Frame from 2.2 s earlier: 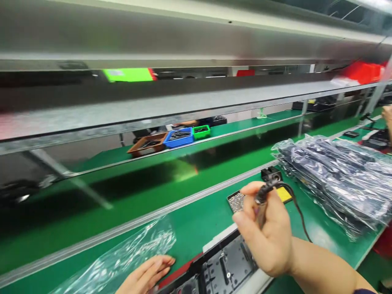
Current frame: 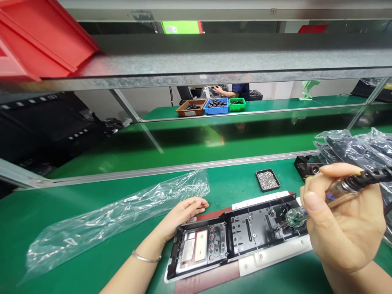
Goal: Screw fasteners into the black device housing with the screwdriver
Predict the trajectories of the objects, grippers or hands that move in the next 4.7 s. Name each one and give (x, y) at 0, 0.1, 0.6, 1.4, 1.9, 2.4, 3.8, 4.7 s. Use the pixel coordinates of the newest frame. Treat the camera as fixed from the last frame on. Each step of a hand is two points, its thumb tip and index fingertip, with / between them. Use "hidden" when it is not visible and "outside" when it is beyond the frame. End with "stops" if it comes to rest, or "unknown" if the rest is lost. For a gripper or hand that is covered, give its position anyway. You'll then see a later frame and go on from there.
right hand: (302, 192)/(320, 172) (304, 192)/(321, 172) (307, 191)/(322, 175) (306, 187)/(322, 172) (305, 185)/(319, 171) (305, 188)/(320, 170) (306, 185)/(320, 172) (308, 186)/(320, 171)

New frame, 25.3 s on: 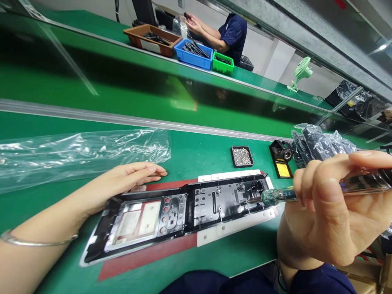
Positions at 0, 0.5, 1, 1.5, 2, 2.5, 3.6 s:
corded screwdriver-like tool with clear handle: (309, 191) (309, 191) (306, 191) (305, 192) (305, 191) (302, 189) (300, 182)
right hand: (296, 171)/(351, 143) (310, 181)/(355, 164) (302, 169)/(351, 146) (306, 173)/(355, 152) (324, 168)/(356, 156) (300, 167)/(357, 146) (318, 169)/(352, 150)

